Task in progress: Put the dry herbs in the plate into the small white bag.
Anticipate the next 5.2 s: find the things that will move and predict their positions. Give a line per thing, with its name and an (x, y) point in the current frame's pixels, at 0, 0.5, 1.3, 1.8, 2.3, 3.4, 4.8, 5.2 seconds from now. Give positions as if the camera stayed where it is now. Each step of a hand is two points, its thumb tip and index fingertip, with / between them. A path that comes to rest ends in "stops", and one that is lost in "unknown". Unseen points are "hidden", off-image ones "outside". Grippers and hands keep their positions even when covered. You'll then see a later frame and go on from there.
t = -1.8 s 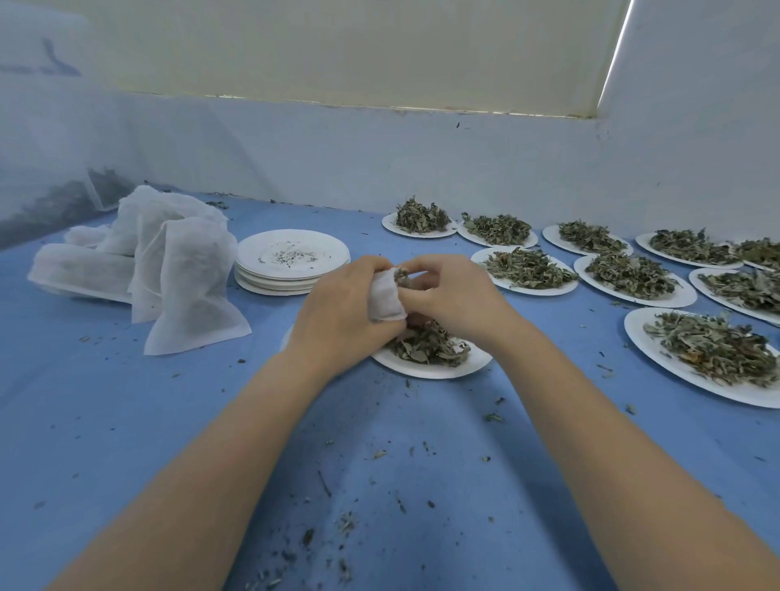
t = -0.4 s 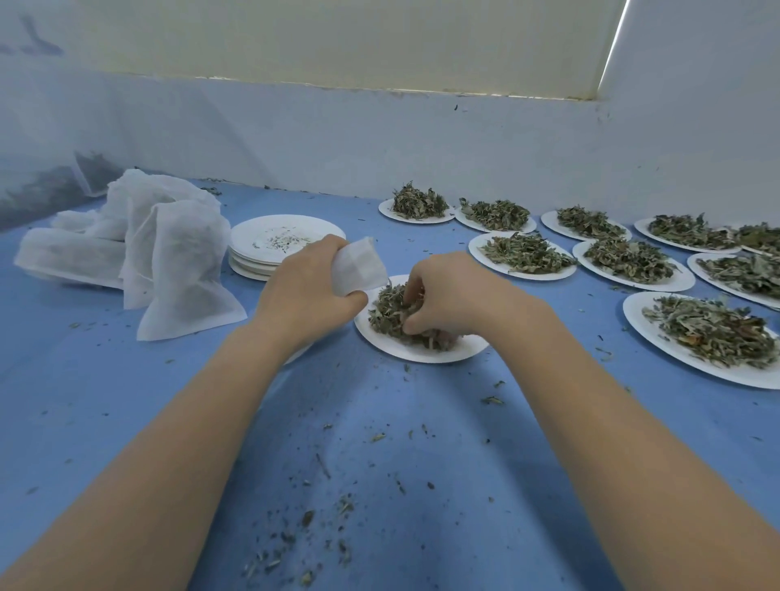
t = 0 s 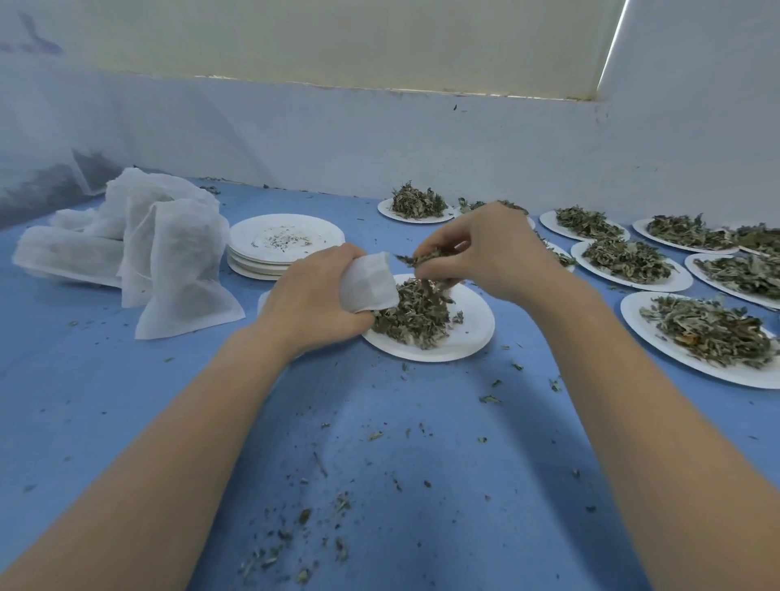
small white mesh bag: (366, 285) (376, 280) (368, 275) (368, 282) (381, 287) (373, 271) (347, 258) (345, 269)
left hand: (369, 311)/(367, 264) (388, 300)/(374, 256) (384, 295)/(363, 258) (379, 299)/(362, 258) (395, 310)/(381, 267) (395, 291)/(372, 250) (344, 284)/(333, 241) (341, 295)/(333, 257)
right hand: (418, 275)/(416, 266) (391, 285)/(371, 272) (406, 276)/(411, 270) (415, 310)/(412, 300) (395, 281)/(390, 298) (390, 278)/(388, 263) (391, 324)/(378, 300) (400, 308)/(386, 308)

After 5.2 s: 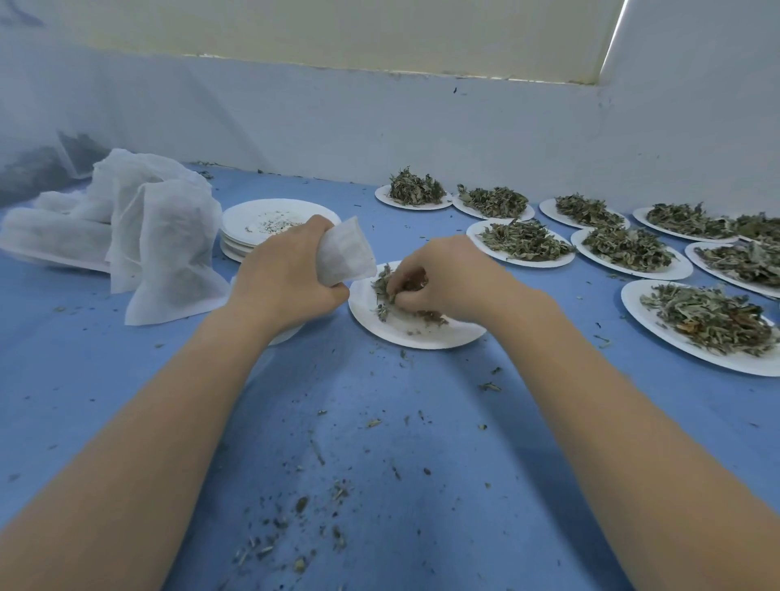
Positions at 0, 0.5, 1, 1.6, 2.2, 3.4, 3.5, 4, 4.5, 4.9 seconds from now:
small white mesh bag: (342, 255) (357, 269) (369, 265) (348, 252) (349, 260) (383, 269) (383, 273) (385, 261) (355, 249) (356, 260)
heap of dry herbs: (405, 296) (414, 290) (419, 305) (413, 300) (415, 290) (428, 309) (425, 313) (420, 299) stops
left hand: (339, 281)/(330, 242) (358, 295)/(353, 245) (387, 293)/(371, 240) (352, 270)/(336, 230) (352, 278)/(335, 244) (409, 294)/(391, 260) (411, 298)/(388, 274) (405, 285)/(388, 253) (360, 273)/(349, 225) (362, 281)/(351, 240)
right hand: (399, 295)/(385, 294) (410, 259)/(394, 256) (394, 268)/(372, 263) (393, 258)/(378, 250) (398, 273)/(387, 265) (398, 263)/(388, 286) (380, 269)/(386, 288) (397, 253)/(376, 264) (394, 237)/(369, 228) (418, 283)/(396, 276)

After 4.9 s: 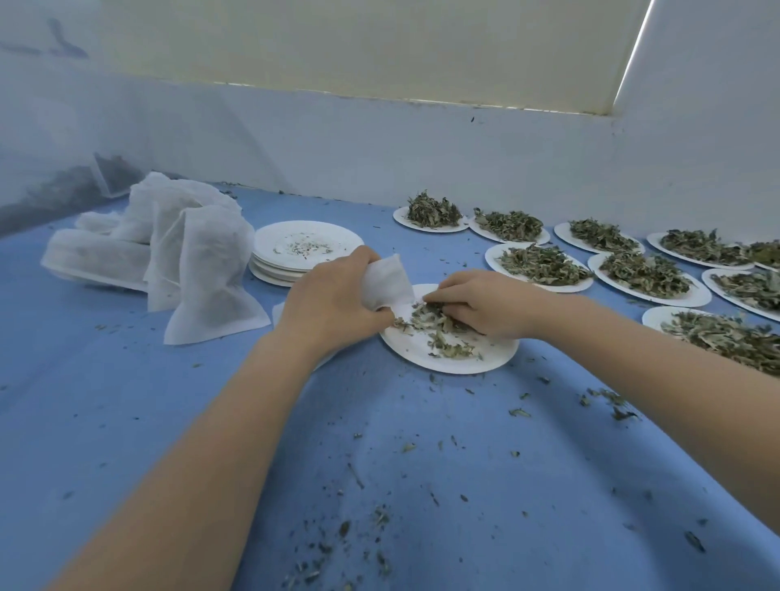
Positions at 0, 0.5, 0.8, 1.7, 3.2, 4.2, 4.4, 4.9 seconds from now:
small white mesh bag: (384, 284) (390, 291) (399, 296) (416, 287) (377, 272) (384, 285) (384, 286) (404, 293)
heap of dry herbs: (441, 327) (446, 328) (448, 302) (447, 342) (438, 342) (444, 332) (445, 336) (439, 279)
left hand: (390, 305)/(379, 264) (392, 311)/(385, 272) (400, 317)/(392, 272) (431, 302)/(409, 270) (376, 288)/(362, 247) (385, 300)/(373, 258) (386, 303)/(376, 260) (407, 314)/(401, 266)
right hand: (442, 306)/(419, 298) (435, 317)/(425, 308) (436, 275)/(427, 269) (421, 272)/(421, 285) (396, 322)/(408, 318) (422, 345)/(415, 329) (428, 341)/(424, 333) (425, 284)/(419, 283)

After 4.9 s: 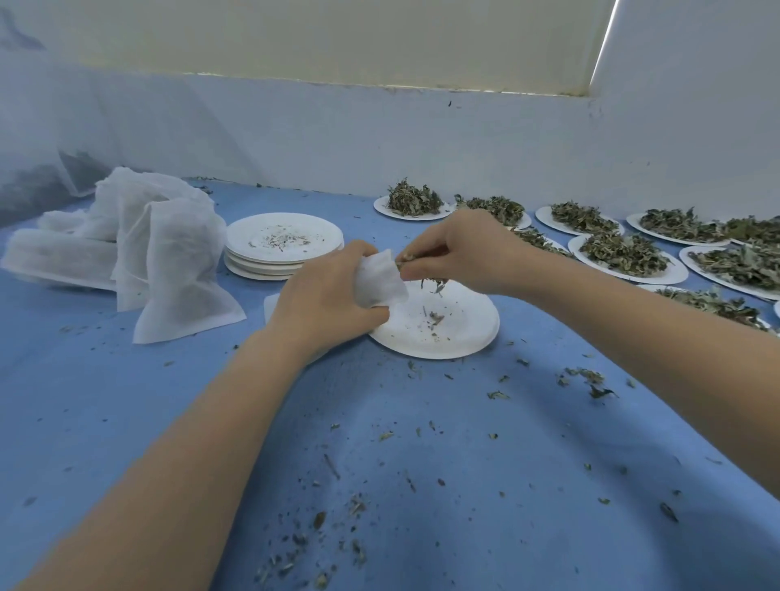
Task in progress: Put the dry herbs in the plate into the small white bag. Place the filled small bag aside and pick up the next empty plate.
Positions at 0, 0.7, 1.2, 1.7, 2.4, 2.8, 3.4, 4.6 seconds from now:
small white mesh bag: (377, 280) (388, 272) (361, 268) (258, 257) (127, 241) (113, 229) (113, 267) (113, 267)
white paper plate: (433, 317) (433, 317) (433, 317) (403, 317) (276, 233) (269, 231) (279, 231) (279, 231)
white paper plate: (704, 308) (704, 308) (704, 308) (704, 308) (704, 308) (704, 308) (704, 308) (609, 305)
heap of dry herbs: (712, 306) (712, 306) (712, 306) (712, 306) (712, 306) (712, 306) (712, 306) (607, 296)
left hand: (384, 303)/(378, 255) (419, 300)/(393, 270) (388, 288)/(362, 246) (293, 253)/(253, 227) (147, 253)/(58, 208) (136, 251)/(57, 198) (585, 362)/(544, 308) (538, 326)/(549, 321)
right hand: (401, 271)/(395, 270) (405, 270)/(383, 263) (432, 293)/(432, 282) (374, 368)/(437, 281) (222, 253)/(311, 213) (230, 248)/(300, 213) (587, 353)/(620, 295) (577, 359)/(653, 292)

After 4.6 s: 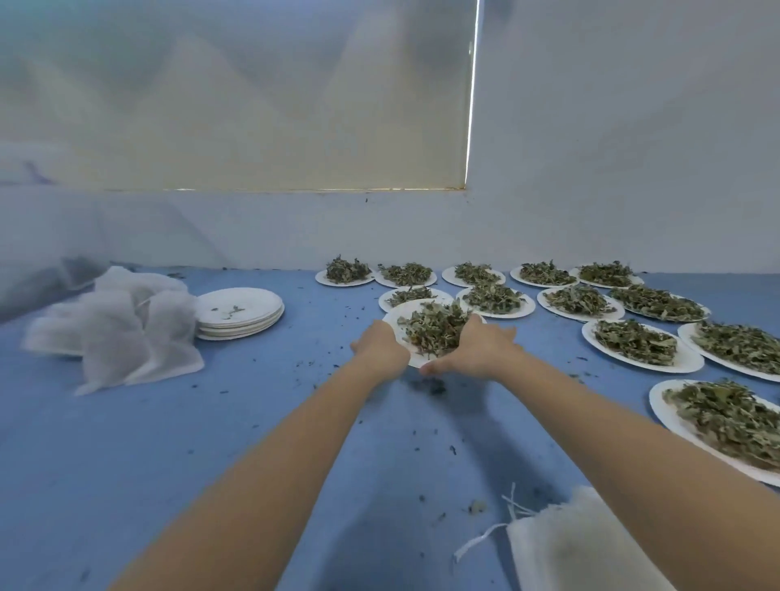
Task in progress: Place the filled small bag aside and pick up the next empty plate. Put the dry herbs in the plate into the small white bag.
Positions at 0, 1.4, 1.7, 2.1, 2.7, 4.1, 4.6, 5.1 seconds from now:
white paper plate: (434, 333) (298, 395) stops
small white mesh bag: (583, 548) outside (562, 501) (365, 384) (260, 347) (256, 316) (242, 326) (247, 354)
heap of dry herbs: (436, 328) (303, 383) stops
left hand: (391, 351)/(394, 346) (592, 537)/(578, 512) (557, 428)/(544, 421) (360, 297)/(364, 300) (246, 284)/(246, 283) (225, 267)/(244, 264) (277, 337)/(271, 282) (232, 367)/(226, 332)
right hand: (415, 369)/(475, 323) (575, 539)/(564, 497) (575, 472)/(570, 423) (369, 336)/(375, 316) (245, 292)/(265, 324) (232, 301)/(236, 319) (264, 297)/(247, 315) (285, 321)/(288, 330)

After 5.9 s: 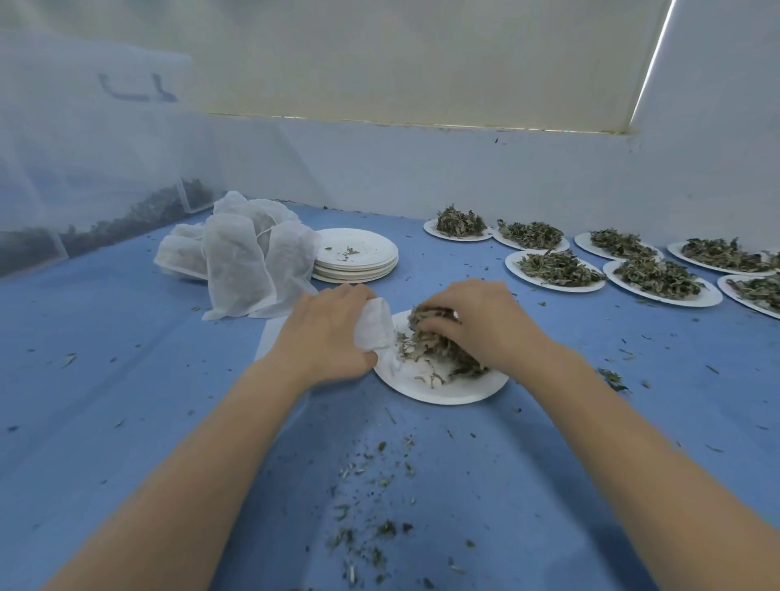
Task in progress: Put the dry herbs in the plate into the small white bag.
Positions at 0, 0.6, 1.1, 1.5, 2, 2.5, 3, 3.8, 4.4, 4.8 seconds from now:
small white mesh bag: (369, 325) (384, 328) (390, 328) (389, 332) (392, 319) (384, 322) (393, 324) stops
heap of dry herbs: (439, 341) (433, 348) (443, 363) (443, 363) (443, 363) (438, 349) (440, 355) (435, 361) stops
left hand: (374, 346)/(372, 302) (406, 349)/(393, 301) (408, 351)/(399, 300) (412, 351)/(403, 299) (376, 346)/(383, 291) (372, 349)/(377, 298) (387, 349)/(390, 298) (410, 338)/(391, 289) (409, 346)/(401, 295) (410, 340)/(395, 293)
right hand: (416, 315)/(413, 304) (399, 331)/(394, 314) (401, 324)/(399, 296) (395, 339)/(391, 309) (426, 300)/(422, 261) (448, 356)/(440, 348) (417, 319)/(411, 311) (395, 306)/(399, 277) (399, 328)/(391, 344) (407, 324)/(383, 316)

